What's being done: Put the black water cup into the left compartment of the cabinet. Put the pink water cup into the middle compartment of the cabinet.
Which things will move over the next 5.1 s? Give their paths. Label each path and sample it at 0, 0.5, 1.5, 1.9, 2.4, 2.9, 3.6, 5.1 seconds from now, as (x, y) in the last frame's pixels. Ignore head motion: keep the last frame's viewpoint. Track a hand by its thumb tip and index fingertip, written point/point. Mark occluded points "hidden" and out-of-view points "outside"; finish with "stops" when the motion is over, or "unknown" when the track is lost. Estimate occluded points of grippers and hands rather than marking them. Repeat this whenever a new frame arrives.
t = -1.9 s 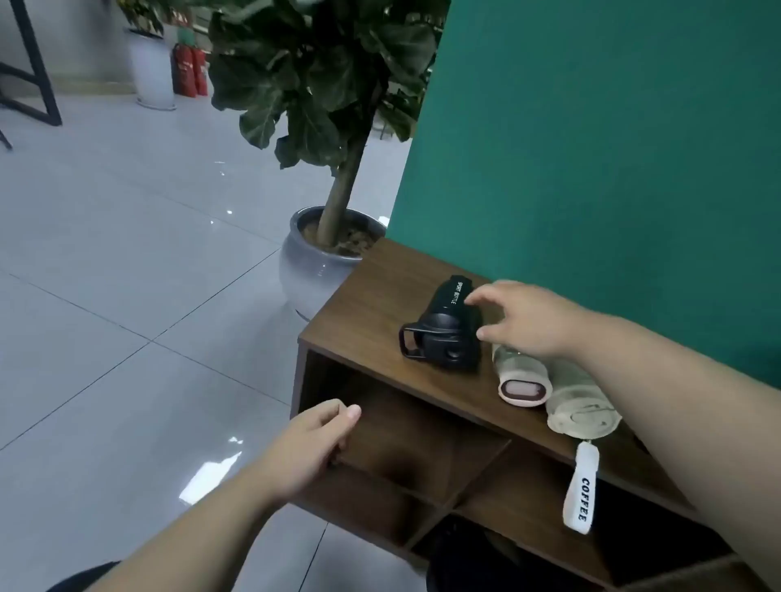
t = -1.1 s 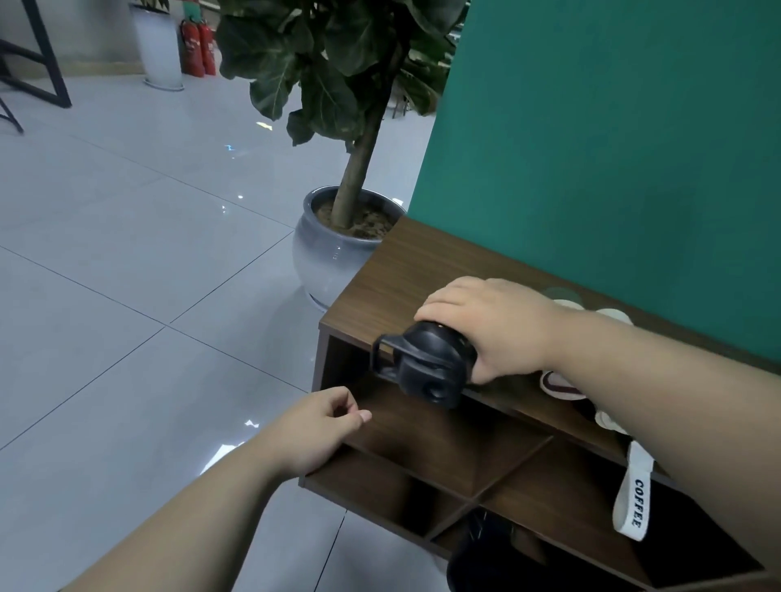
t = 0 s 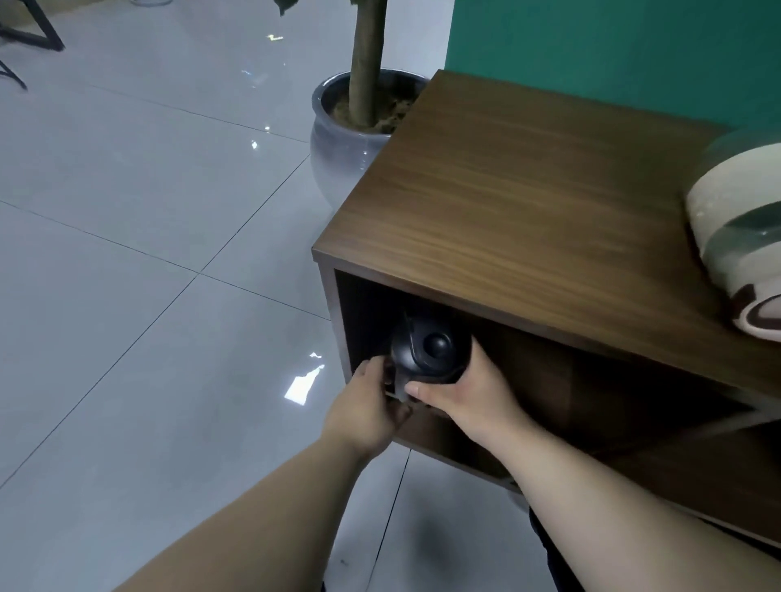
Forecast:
glass cup with pink lid and cream sleeve: (742, 229) (742, 229) (742, 229) (742, 229) (742, 229) outside (592, 427) (534, 389)
left hand: (410, 401)/(397, 370) (412, 397)/(394, 365) (403, 394)/(390, 360) (402, 409)/(392, 398) (561, 477)/(538, 481) (610, 431)/(579, 442) (507, 540)/(508, 420) (515, 427)/(488, 374)
right hand: (406, 398)/(430, 341) (413, 396)/(438, 340) (404, 397)/(460, 356) (459, 428)/(489, 362) outside (734, 242)/outside (666, 536)/(714, 370) (519, 400)/(564, 354)

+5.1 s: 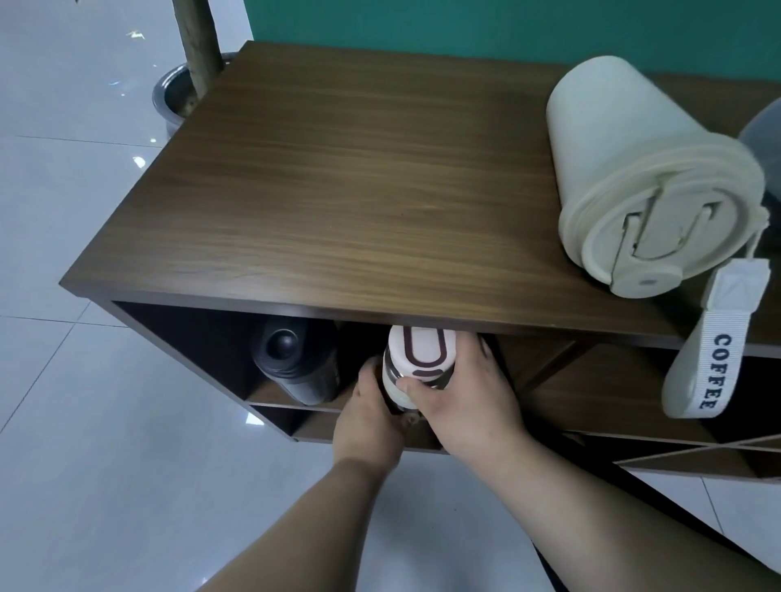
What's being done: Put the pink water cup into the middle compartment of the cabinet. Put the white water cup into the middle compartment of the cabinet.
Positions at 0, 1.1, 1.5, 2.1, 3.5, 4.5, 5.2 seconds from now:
white coffee tumbler with strap: (647, 171) (647, 171) (647, 171) (677, 149) (604, 382) (592, 380) (603, 381)
left hand: (417, 404)/(384, 358) (428, 441)/(388, 383) (561, 547)/(501, 420) (542, 417)/(539, 395) (609, 426)/(567, 380) (565, 411)/(536, 373) (576, 427)/(547, 369)
right hand: (399, 381)/(438, 322) (414, 442)/(480, 335) (637, 479)/(731, 406) (597, 226)/outside (631, 417)/(634, 347) (593, 399)/(637, 335) (601, 414)/(658, 346)

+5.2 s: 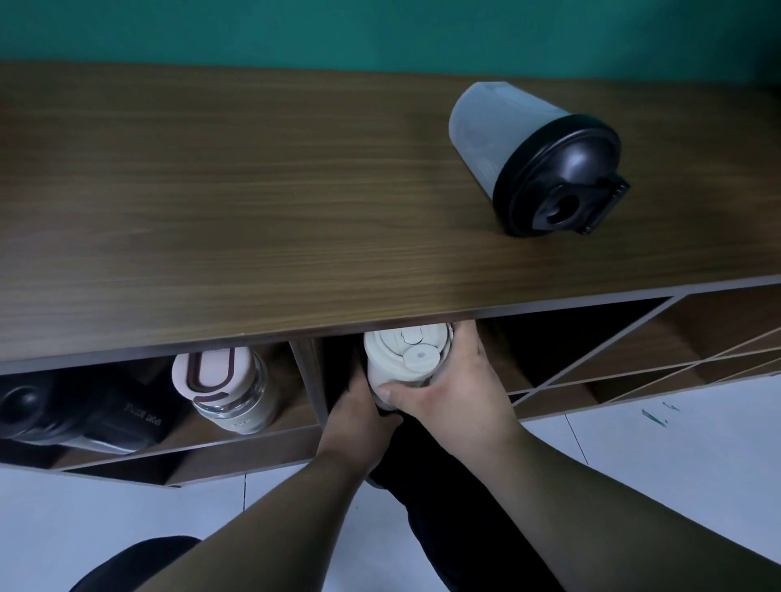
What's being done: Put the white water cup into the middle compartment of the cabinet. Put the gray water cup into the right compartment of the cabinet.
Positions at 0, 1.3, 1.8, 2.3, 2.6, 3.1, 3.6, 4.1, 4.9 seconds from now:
gray translucent shaker with black lid: (535, 157) (523, 145) (635, 390) (500, 377) (491, 360) (483, 358) (486, 356) (490, 355) (504, 350)
left hand: (406, 406)/(382, 356) (430, 354)/(447, 367) (499, 481)/(493, 408) (520, 428)/(486, 372) (495, 398)/(489, 358) (482, 400)/(451, 357) (487, 394)/(458, 344) (512, 386)/(480, 342) (460, 455)/(441, 417)
right hand: (381, 395)/(431, 320) (511, 138)/(629, 135) (764, 508)/(756, 327) (528, 407)/(515, 311) (511, 385)/(507, 303) (499, 381)/(501, 306) (492, 376)/(525, 305) (495, 370)/(525, 306) (524, 397)/(551, 326)

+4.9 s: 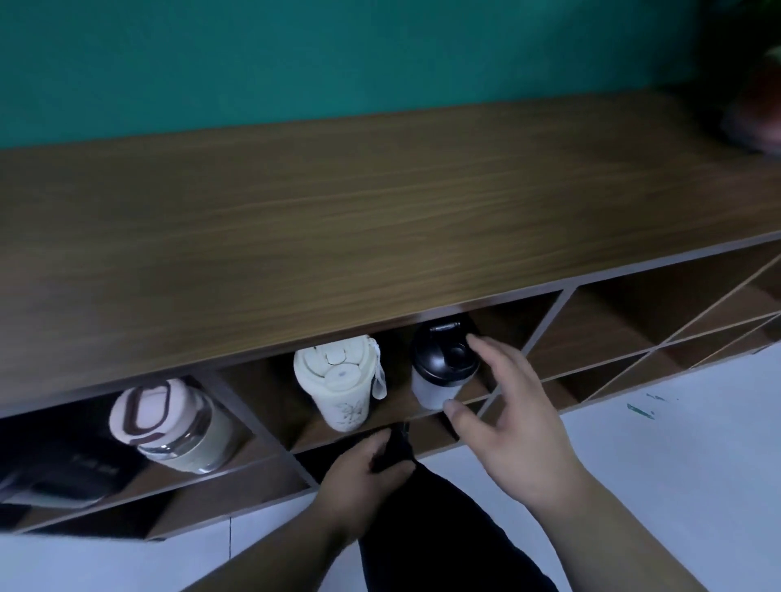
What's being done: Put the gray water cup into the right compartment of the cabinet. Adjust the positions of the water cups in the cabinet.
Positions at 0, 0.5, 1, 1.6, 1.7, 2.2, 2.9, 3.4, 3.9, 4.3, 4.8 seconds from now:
black water bottle with loop handle: (67, 470) (67, 470) (67, 470) (67, 470) (67, 470) (67, 470) (67, 470) (67, 470) (79, 440) (86, 440) (88, 439)
glass cup with pink lid and cream sleeve: (174, 426) (174, 426) (174, 426) (174, 426) (174, 426) (168, 424) (171, 424) (126, 442) (142, 424) stops
left hand: (413, 468)/(397, 433) (356, 433)/(301, 379) (347, 401)/(321, 365) (344, 443)/(332, 416) (329, 487)/(325, 455) (163, 503)/(153, 470) (171, 458)/(159, 427) (143, 509)/(167, 477) (36, 504)/outside (31, 490)/outside (34, 491)/(5, 473)
right hand: (446, 403)/(466, 332) (317, 402)/(350, 347) (319, 396)/(343, 345) (319, 416)/(345, 347) (288, 444)/(306, 377) (111, 484)/(187, 383) (100, 451)/(144, 393) (8, 511)/(62, 409) outside/(10, 418) outside/(22, 409) outside/(29, 402)

